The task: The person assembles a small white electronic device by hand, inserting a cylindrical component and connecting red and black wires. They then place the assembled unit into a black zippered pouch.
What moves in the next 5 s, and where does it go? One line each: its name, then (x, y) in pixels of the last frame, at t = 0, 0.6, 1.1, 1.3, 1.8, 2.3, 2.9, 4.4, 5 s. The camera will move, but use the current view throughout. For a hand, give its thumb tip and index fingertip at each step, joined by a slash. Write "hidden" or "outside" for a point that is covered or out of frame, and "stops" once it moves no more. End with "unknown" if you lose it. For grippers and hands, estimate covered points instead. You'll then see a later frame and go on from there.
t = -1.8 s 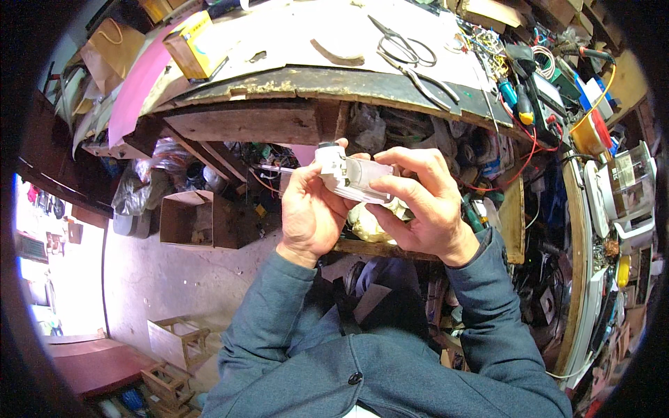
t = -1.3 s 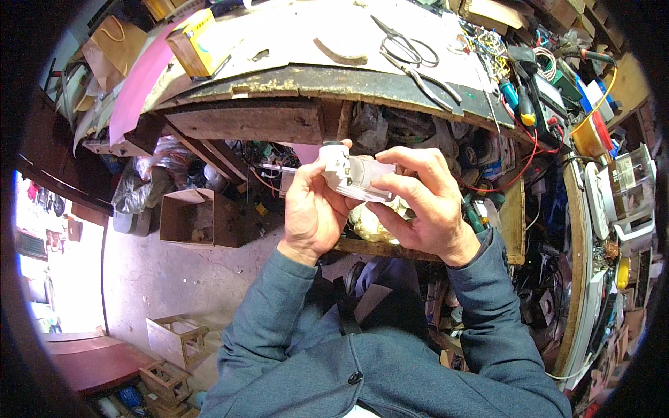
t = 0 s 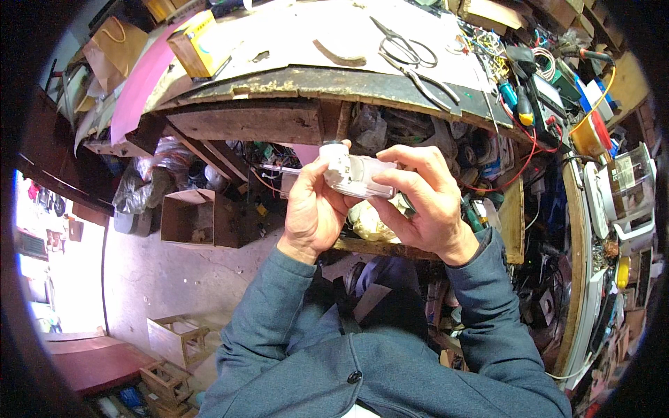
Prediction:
small white electronic device with translucent cover: (354, 173) (356, 173) (358, 165) (360, 168) (358, 164) (360, 159) (358, 158) (353, 165) (353, 166)
left hand: (317, 158)/(344, 144) (326, 162)/(344, 141) (331, 161)/(335, 136) (334, 164)/(341, 140) (330, 157)/(340, 140) (336, 151)/(340, 139) (325, 154)/(337, 139) (330, 165)/(334, 146) (328, 166)/(332, 147)
right hand: (378, 195)/(381, 174) (384, 194)/(382, 172) (384, 183)/(388, 142) (383, 186)/(386, 151) (376, 189)/(378, 147) (378, 193)/(362, 145) (373, 182)/(362, 149) (367, 190)/(358, 157) (364, 192)/(357, 159)

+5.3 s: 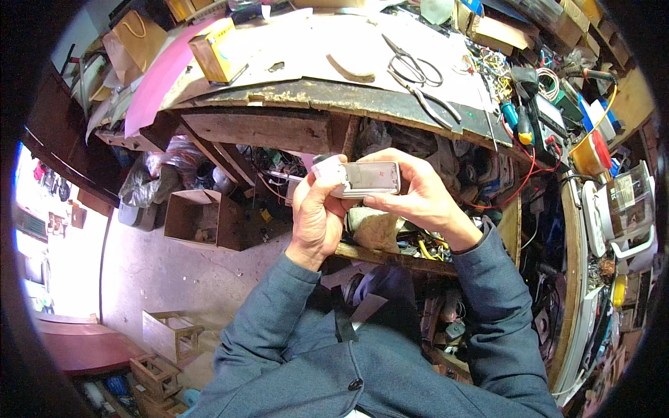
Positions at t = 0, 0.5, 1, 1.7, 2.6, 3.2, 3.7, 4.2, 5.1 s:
left hand: (333, 176)/(337, 159) (331, 175)/(338, 161) (333, 176)/(339, 157) (332, 176)/(339, 156) (337, 176)/(341, 151) (368, 189)/(361, 154) unknown
right hand: (365, 202)/(361, 171) (366, 205)/(361, 173) (365, 204)/(361, 173) (365, 203)/(361, 170) (382, 193)/(376, 182) (387, 191)/(385, 181) (388, 189)/(388, 180) (390, 186)/(391, 176) (387, 182)/(389, 166)

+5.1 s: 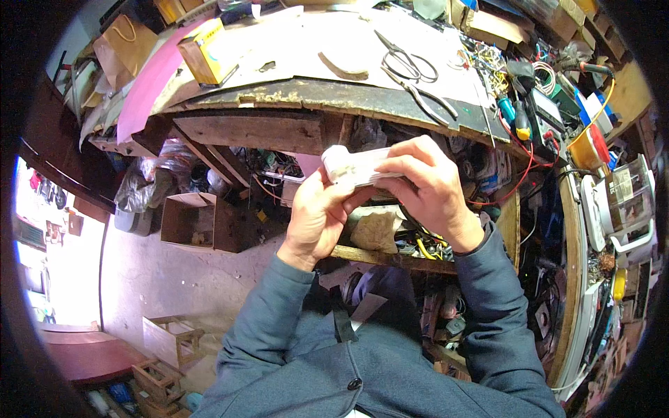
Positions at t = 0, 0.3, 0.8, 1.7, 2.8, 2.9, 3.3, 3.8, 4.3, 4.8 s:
small white electronic device with translucent cover: (358, 168) (355, 168) (352, 176) (358, 178) (361, 179) (361, 179) (362, 180) (369, 180) stops
left hand: (350, 180)/(352, 155) (331, 180)/(350, 161) (323, 174)/(343, 158) (333, 173)/(346, 154) (366, 198)/(357, 163) (366, 197)/(357, 164) (371, 196)/(362, 166) (380, 196)/(361, 154) (361, 182)/(360, 161) (359, 185)/(364, 186)
right hand: (383, 182)/(385, 165) (377, 186)/(379, 165) (373, 198)/(377, 148) (366, 202)/(371, 160) (371, 194)/(377, 173) (371, 193)/(378, 174) (373, 191)/(379, 174) (376, 174)/(372, 173) (374, 194)/(370, 186) (372, 194)/(370, 183)

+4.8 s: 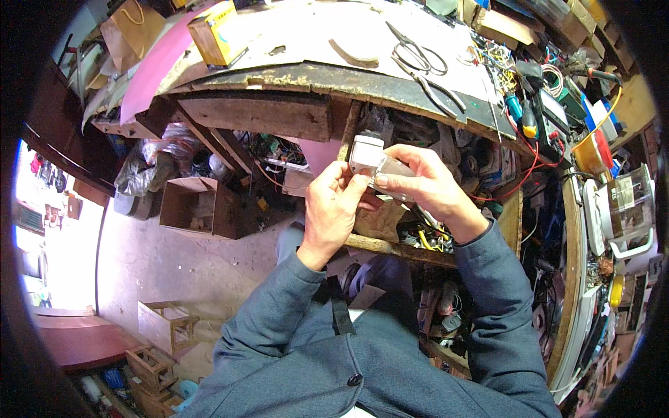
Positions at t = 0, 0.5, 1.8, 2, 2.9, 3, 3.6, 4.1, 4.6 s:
small white electronic device with translucent cover: (377, 164) (377, 166) (370, 187) (370, 191) (376, 178) (375, 179) (376, 191) (383, 187) (388, 176)
left hand: (364, 172)/(369, 173) (369, 168)/(367, 154) (382, 182)/(369, 157) (382, 186)/(368, 161) (373, 182)/(368, 149) (370, 182)/(366, 152) (366, 177)/(368, 154) (368, 175)/(374, 158) (375, 175)/(390, 170)
right hand: (377, 181)/(375, 171) (374, 185)/(374, 174) (381, 172)/(373, 154) (378, 174)/(375, 159) (377, 183)/(377, 151) (376, 185)/(377, 152) (376, 177)/(380, 152) (380, 171)/(384, 148) (395, 147)/(393, 131)

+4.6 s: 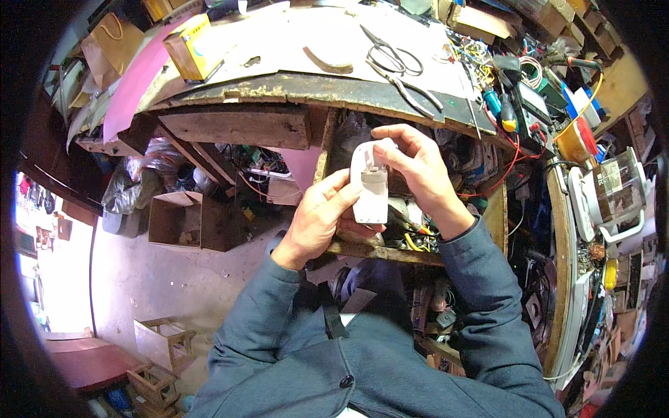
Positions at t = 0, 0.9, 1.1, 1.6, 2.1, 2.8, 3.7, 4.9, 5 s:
small white electronic device with translucent cover: (370, 181) (331, 149) (331, 151) (333, 152) (334, 153) (329, 157) (338, 152) (331, 155) (331, 155)
red and black multimeter test probes: (407, 217) (407, 217) (407, 217) (407, 217) (407, 217) (407, 217) (427, 181) (393, 165) (393, 166)
left hand: (356, 181)/(372, 174) (338, 172)/(338, 154) (341, 176)/(337, 160) (344, 175)/(341, 168) (337, 171)/(345, 159) (326, 167)/(335, 153) (338, 161)/(340, 159) (331, 166)/(332, 148) (332, 166)/(332, 148)
right hand: (375, 152)/(373, 136) (351, 187)/(353, 163) (348, 189)/(354, 163) (353, 186)/(346, 170) (355, 180)/(346, 167) (366, 172)/(353, 153) (433, 171)/(432, 171) (395, 157)/(386, 151) (390, 160)/(382, 155)

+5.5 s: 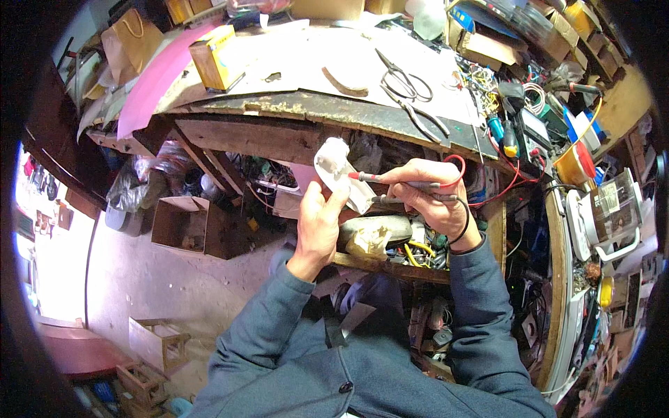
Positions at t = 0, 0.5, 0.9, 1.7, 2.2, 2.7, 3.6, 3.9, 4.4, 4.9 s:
red and black multimeter test probes: (405, 190) (406, 187) (410, 186) (401, 189) (400, 193) (396, 187) (407, 183) (403, 182) (408, 187) (404, 215)
left hand: (343, 183)/(345, 169) (335, 183)/(335, 166) (335, 183)/(337, 166) (333, 174)/(346, 165) (340, 176)/(351, 169) (340, 177)/(352, 170) (335, 179)/(345, 168) (335, 179)/(347, 169) (333, 179)/(350, 172) (329, 179)/(348, 170)
right hand: (394, 191)/(385, 179) (384, 188)/(375, 177) (383, 187)/(376, 176) (397, 192)/(396, 187) (394, 197)/(391, 191) (403, 182)/(384, 182) (387, 183)/(378, 180) (386, 181)/(379, 182) (391, 184)/(408, 178) (395, 193)/(395, 185)

